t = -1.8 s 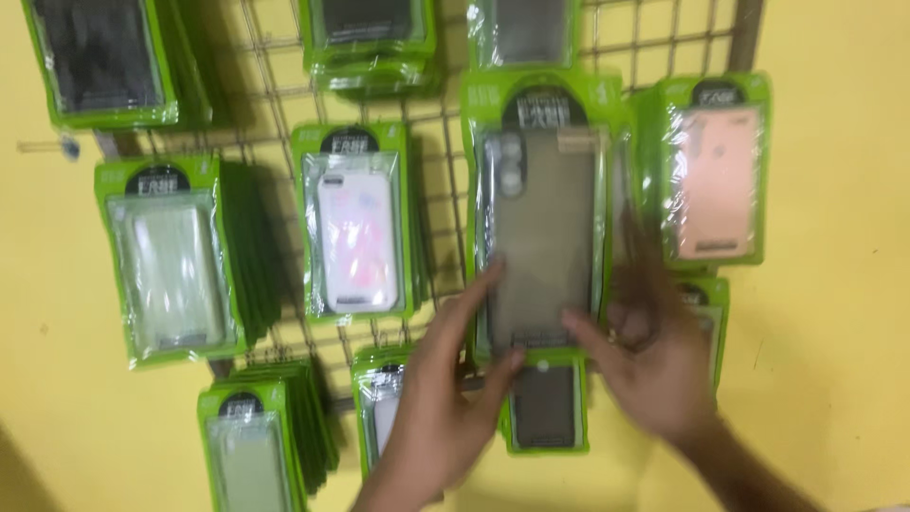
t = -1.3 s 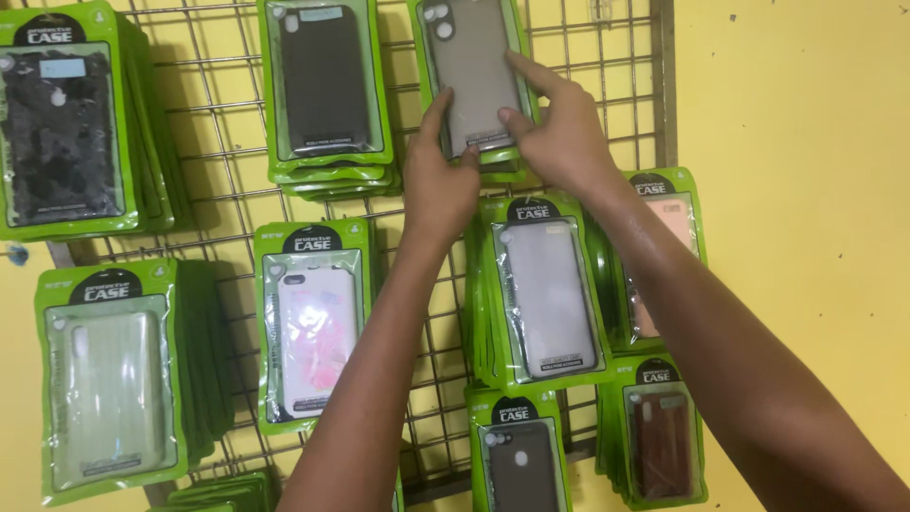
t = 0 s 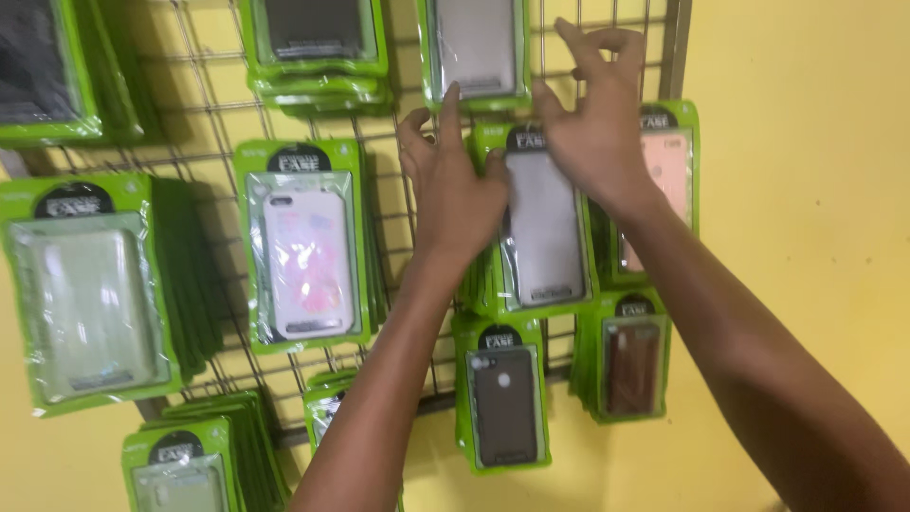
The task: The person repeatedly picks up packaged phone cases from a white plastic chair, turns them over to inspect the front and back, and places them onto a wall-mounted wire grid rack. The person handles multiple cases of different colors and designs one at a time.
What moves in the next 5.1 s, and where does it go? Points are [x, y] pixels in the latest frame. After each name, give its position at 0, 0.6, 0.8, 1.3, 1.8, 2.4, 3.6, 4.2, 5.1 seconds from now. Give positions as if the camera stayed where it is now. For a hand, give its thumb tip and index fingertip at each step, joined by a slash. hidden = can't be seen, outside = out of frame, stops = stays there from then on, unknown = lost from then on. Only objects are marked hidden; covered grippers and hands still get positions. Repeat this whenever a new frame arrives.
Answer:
left hand: [498, 156]/[451, 80] outside/[521, 482] outside outside outside outside outside outside outside
right hand: [538, 85]/[558, 16] outside/[739, 499] outside outside outside outside outside outside outside

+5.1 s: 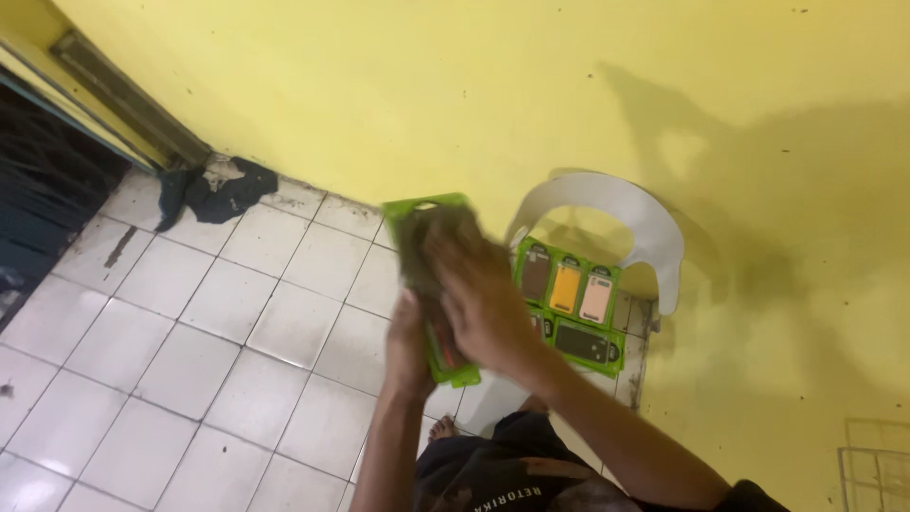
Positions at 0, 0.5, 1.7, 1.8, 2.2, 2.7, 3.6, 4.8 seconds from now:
red-edged phone case in green package: [438, 296] [451, 301] [404, 283] [394, 292] [472, 344] [474, 332] [481, 371] [217, 364]
dark gray-brown wiping cloth: [432, 245] [498, 285] [440, 371] [504, 348] [468, 285] [470, 415] [534, 315] hidden
left hand: [411, 294]/[434, 269] [399, 300]/[376, 259] [353, 270]/[393, 256] [350, 272]/[388, 258] [452, 300]/[484, 272] [462, 283]/[491, 278] [481, 327]/[478, 325] [86, 397]/[87, 397]
right hand: [444, 289]/[428, 245] [491, 327]/[481, 295] [448, 397]/[416, 376] [495, 364]/[482, 346] [454, 323]/[477, 268] [512, 415]/[495, 370] [532, 318]/[523, 321] [128, 373]/[115, 368]

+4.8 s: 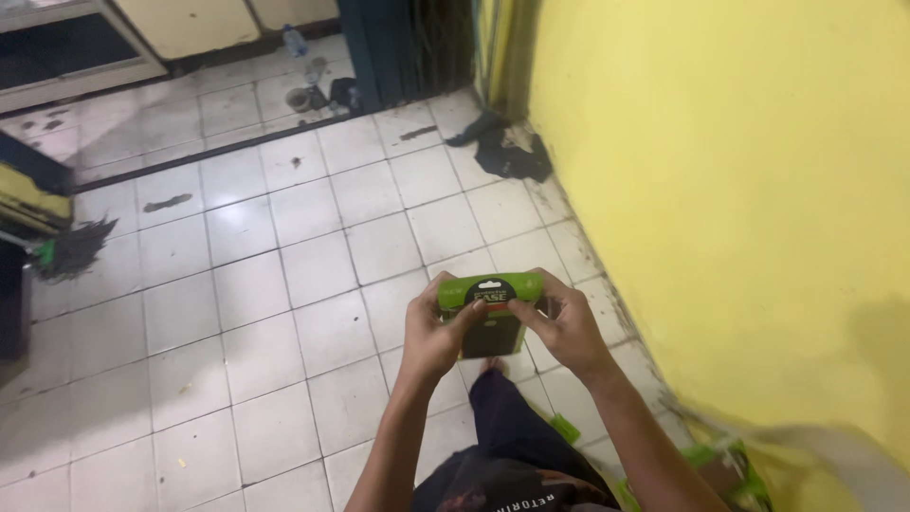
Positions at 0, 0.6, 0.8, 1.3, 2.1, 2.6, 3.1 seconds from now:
red-edged phone case in green package: [491, 316] [404, 168] [403, 126] outside hidden hidden hidden
left hand: [485, 302]/[481, 300] [388, 143]/[396, 142] [384, 92]/[397, 95] [516, 5]/outside unknown
right hand: [512, 306]/[506, 296] [430, 157]/[427, 152] [424, 134]/[427, 121] [548, 40]/[572, 28] unknown

